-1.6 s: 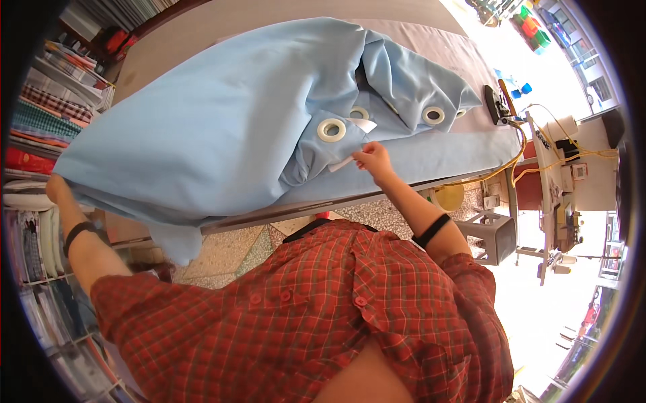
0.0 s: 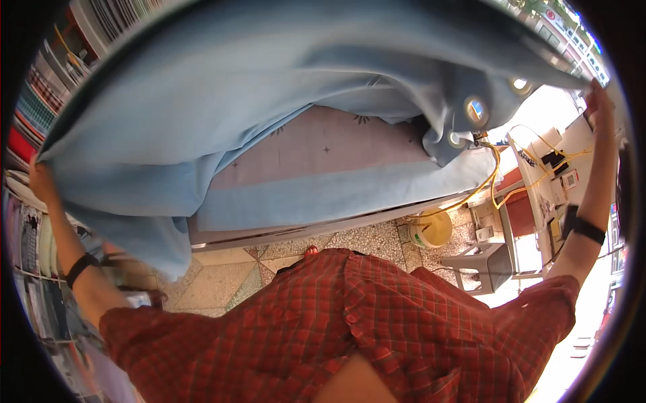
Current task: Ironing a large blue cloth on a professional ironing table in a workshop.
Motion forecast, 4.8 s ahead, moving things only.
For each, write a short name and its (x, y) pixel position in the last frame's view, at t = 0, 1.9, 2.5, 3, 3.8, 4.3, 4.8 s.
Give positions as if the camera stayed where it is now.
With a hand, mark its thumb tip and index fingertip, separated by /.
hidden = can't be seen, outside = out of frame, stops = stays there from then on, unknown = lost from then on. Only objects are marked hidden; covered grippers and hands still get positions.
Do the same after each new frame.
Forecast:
large light blue curtain cloth: (273, 71) (201, 142) (242, 47) (276, 149) (336, 110) (352, 116) (334, 64)
left hand: (40, 158)/(40, 148) (71, 113)/(74, 110) (62, 87)/(60, 81) (126, 205)/(123, 202) (381, 97)/(374, 100) (308, 181)/(308, 170) (51, 182)/(59, 178)
right hand: (598, 81)/(595, 82) (275, 75)/(279, 73) outside (387, 186)/(385, 184) (432, 169)/(429, 170) (455, 138)/(442, 147) outside

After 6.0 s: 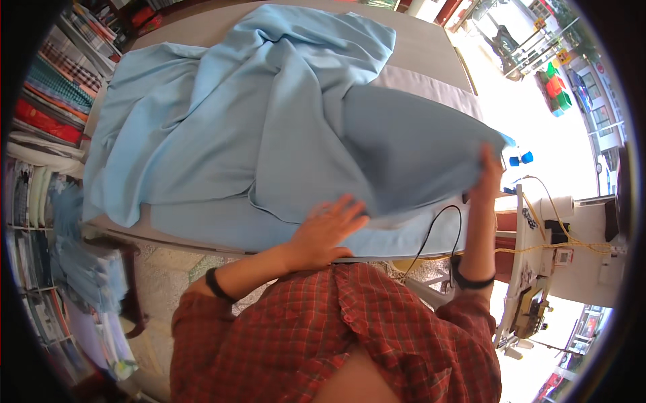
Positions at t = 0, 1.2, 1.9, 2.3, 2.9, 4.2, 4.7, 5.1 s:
large light blue curtain cloth: (278, 131) outside (292, 117) (299, 125) (301, 145) (275, 139) (298, 147) (297, 141)
black steam iron with orange handle: (475, 179) (475, 179) (475, 179) (475, 179) (475, 179) (258, 234) (385, 217) (468, 207)
left hand: (348, 242)/(355, 229) (25, 126)/(30, 112) (139, 205)/(142, 205) (148, 204)/(147, 205) (175, 222)/(183, 230) (200, 213)/(201, 210) (188, 217)/(192, 215) (186, 220)/(189, 217)

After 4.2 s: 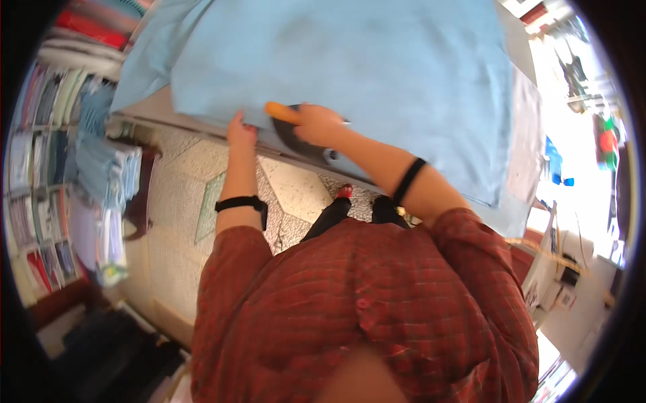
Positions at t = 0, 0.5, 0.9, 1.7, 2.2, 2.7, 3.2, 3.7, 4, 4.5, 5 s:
large light blue curtain cloth: (333, 65) (355, 80) (355, 74) (374, 60) (374, 60) (374, 60) (374, 60) (374, 60) (374, 60) (360, 64) (356, 50)
black steam iron with orange handle: (301, 134) (436, 160) (511, 188) (399, 79) (490, 152) (484, 127) (494, 69) (493, 150) (503, 185) (526, 165) (526, 165)
left hand: (238, 111)/(240, 109) (225, 113)/(229, 112) (222, 115)/(225, 114) (368, 96)/(365, 72) (364, 104)/(361, 81) (365, 102)/(359, 78) (418, 68)/(416, 47) (415, 65)/(412, 45) (412, 96)/(421, 71) (313, 151)/(309, 149) (266, 132)/(265, 140)
right hand: (299, 129)/(303, 122) (444, 164)/(445, 155) (519, 186)/(521, 188) (407, 70)/(411, 70) (501, 154)/(502, 153) (494, 130)/(497, 125) (503, 68)/(501, 71) (502, 157)/(502, 151) (512, 192)/(515, 188) (508, 172)/(519, 164) (494, 184)/(493, 187)

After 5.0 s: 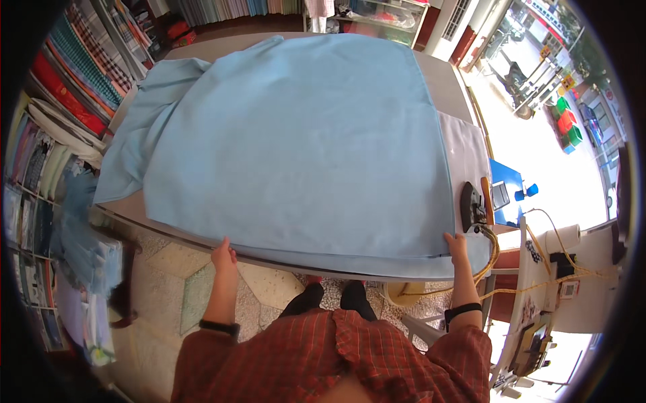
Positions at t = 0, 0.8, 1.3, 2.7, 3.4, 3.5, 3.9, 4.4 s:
large light blue curtain cloth: (298, 146) (307, 183) (268, 208) (300, 182) stops
black steam iron with orange handle: (474, 207) (474, 207) (474, 207) (457, 205) (456, 157) (455, 158) (414, 228) (432, 219)
left hand: (225, 235)/(226, 242) (183, 259)/(188, 254) (119, 283)/(115, 277) (342, 237)/(338, 212) (342, 237)/(335, 214) (336, 236)/(326, 216) (293, 292)/(302, 295) (332, 268)/(345, 270)
right hand: (446, 234)/(447, 237) (426, 334)/(420, 327) (295, 392)/(297, 383) (465, 202)/(469, 192) (467, 149)/(467, 153) (465, 152)/(465, 156) (424, 222)/(421, 211) (441, 209)/(443, 206)

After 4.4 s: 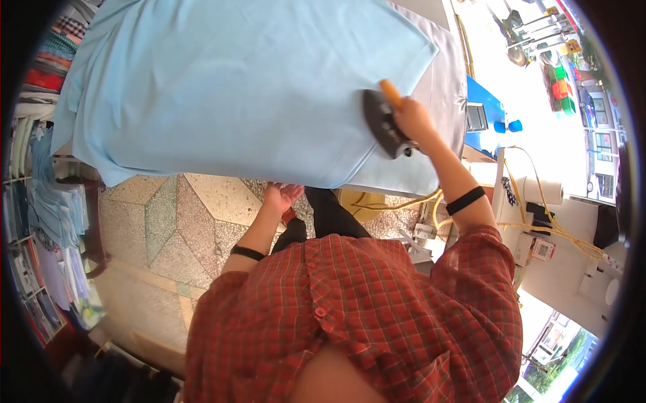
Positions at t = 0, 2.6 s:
black steam iron with orange handle: (387, 121) (430, 113)
left hand: (271, 174)/(288, 176) (234, 129)/(223, 107)
right hand: (399, 110)/(402, 108) (443, 117)/(448, 127)

